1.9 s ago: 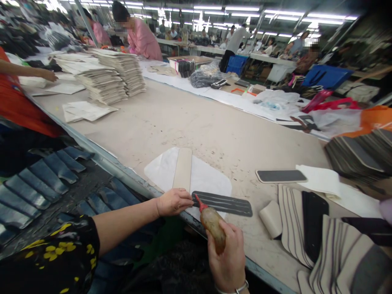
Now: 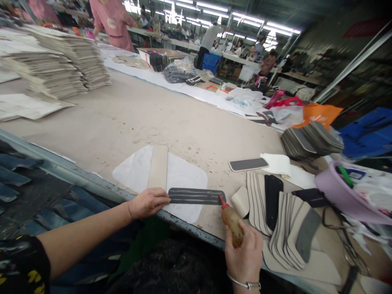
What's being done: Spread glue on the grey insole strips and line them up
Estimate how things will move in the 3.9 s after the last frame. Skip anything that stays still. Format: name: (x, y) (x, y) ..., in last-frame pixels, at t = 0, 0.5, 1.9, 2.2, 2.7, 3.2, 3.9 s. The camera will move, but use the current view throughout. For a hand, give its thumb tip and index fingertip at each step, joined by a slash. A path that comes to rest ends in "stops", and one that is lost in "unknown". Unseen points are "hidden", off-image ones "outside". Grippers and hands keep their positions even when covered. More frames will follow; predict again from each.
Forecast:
glue bottle with red nozzle: (232, 222) (207, 223) (234, 232) (234, 231) (233, 229) (243, 232) (201, 227)
right hand: (229, 226)/(240, 221) (207, 229)/(214, 220) (230, 236)/(242, 231) (231, 234)/(242, 230) (230, 232)/(246, 228) (234, 235)/(250, 231) (199, 234)/(207, 227)

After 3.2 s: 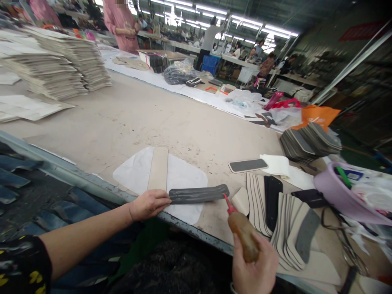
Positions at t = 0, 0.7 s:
glue bottle with red nozzle: (243, 233) (201, 228)
right hand: (234, 236)/(250, 232) (200, 235)/(208, 228)

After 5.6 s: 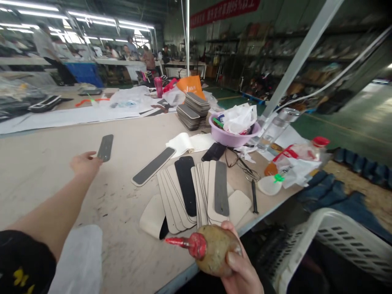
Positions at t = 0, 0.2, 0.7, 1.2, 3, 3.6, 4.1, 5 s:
glue bottle with red nozzle: (214, 249) (224, 249) (246, 245) (253, 245) outside outside (112, 275) (120, 276)
grey insole strip: (221, 188) (221, 188) (221, 188) (224, 184) (79, 279) (69, 287) stops
left hand: (101, 158)/(99, 156) (144, 165)/(145, 163) (217, 218)/(215, 219) (220, 212)/(215, 211) outside outside outside outside
right hand: (233, 256)/(223, 227) (244, 256)/(231, 227) (265, 254)/(255, 229) (270, 256)/(261, 231) outside/(156, 289) outside (113, 286)/(118, 267) (121, 284)/(124, 266)

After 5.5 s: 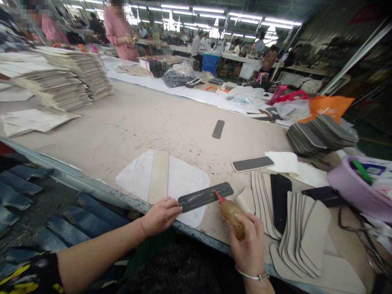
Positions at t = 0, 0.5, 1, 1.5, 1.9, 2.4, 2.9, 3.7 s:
glue bottle with red nozzle: (232, 217) (212, 235) (245, 218) (222, 231) (225, 232) (208, 223) (235, 218) (239, 210)
right hand: (232, 223)/(237, 215) (215, 242)/(218, 235) (242, 220)/(251, 215) (224, 238)/(230, 231) (227, 239)/(234, 232) (210, 228)/(213, 220) (233, 222)/(241, 216) (240, 217)/(243, 208)

